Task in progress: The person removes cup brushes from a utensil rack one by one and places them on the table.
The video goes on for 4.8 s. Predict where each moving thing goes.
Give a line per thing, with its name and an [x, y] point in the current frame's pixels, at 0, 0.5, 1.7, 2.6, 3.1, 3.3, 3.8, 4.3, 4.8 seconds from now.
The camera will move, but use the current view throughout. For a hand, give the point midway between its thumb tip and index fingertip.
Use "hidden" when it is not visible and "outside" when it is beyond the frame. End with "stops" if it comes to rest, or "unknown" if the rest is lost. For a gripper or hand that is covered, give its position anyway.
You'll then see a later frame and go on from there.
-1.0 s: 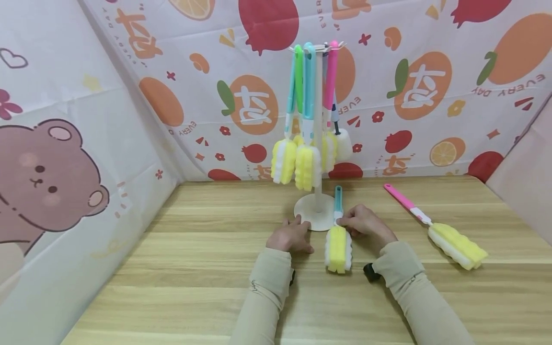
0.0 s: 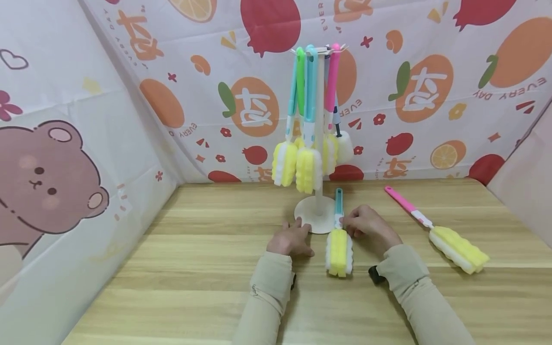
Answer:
pink-handled yellow sponge brush: [329, 118] [329, 118] [329, 118] [329, 118] [329, 118] [329, 118] [330, 119] [336, 121] [341, 121]
right hand: [329, 226] [332, 208] [336, 161] [326, 139] [317, 126] [316, 125] [316, 126] [321, 131] [328, 133]

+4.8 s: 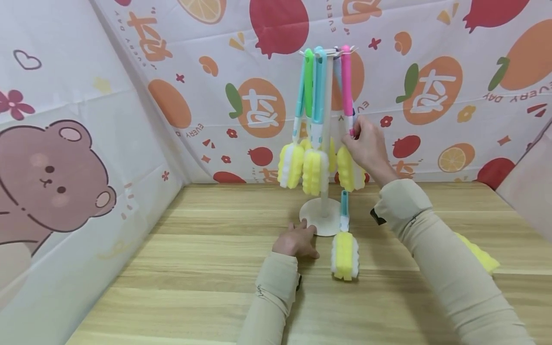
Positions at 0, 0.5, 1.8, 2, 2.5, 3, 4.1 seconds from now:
pink-handled yellow sponge brush: [348, 123] [351, 119] [356, 130] [355, 134] [360, 144] [362, 151] [366, 171]
right hand: [335, 134] [336, 129] [341, 142] [342, 144] [345, 155] [347, 160] [352, 175]

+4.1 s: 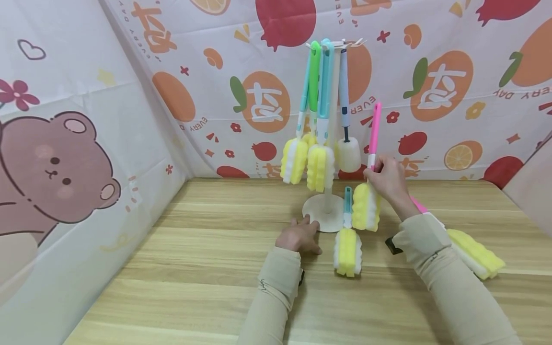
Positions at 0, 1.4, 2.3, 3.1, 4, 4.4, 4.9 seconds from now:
pink-handled yellow sponge brush: [371, 168] [376, 184] [381, 194] [383, 206] [378, 220] [377, 223] [376, 229]
right hand: [357, 172] [364, 185] [369, 192] [370, 202] [365, 214] [363, 218] [362, 224]

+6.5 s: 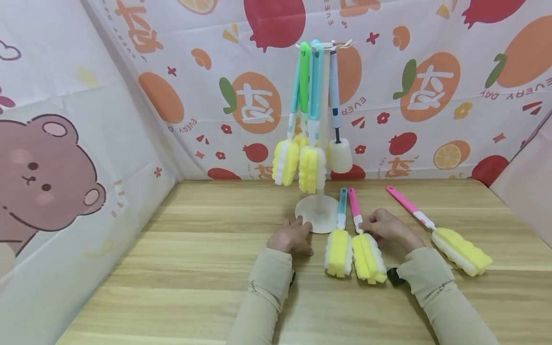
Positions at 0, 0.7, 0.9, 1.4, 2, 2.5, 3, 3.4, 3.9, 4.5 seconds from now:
right hand: [349, 232] [349, 232] [348, 231] [349, 230] [353, 203] [348, 181] [342, 167] [338, 159] [330, 152] [321, 149]

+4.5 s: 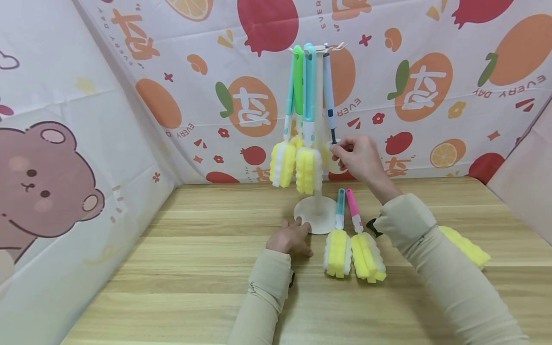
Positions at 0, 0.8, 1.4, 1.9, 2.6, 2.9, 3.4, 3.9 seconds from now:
right hand: [317, 150] [307, 143] [297, 138] [292, 132] [294, 133] [295, 135] [297, 137] [297, 140]

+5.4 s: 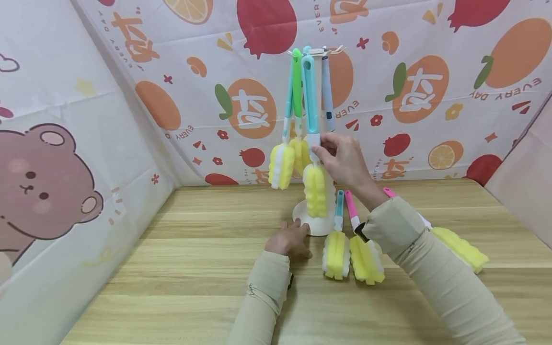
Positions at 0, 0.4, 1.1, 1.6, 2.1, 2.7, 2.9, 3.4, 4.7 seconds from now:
light-blue-handled yellow sponge brush: [314, 140] [321, 141] [333, 150] [342, 150] [350, 152] [356, 158] [357, 161] [361, 173] [372, 189]
right hand: [299, 145] [306, 146] [318, 153] [327, 153] [334, 155] [340, 158] [342, 160] [345, 171] [357, 185]

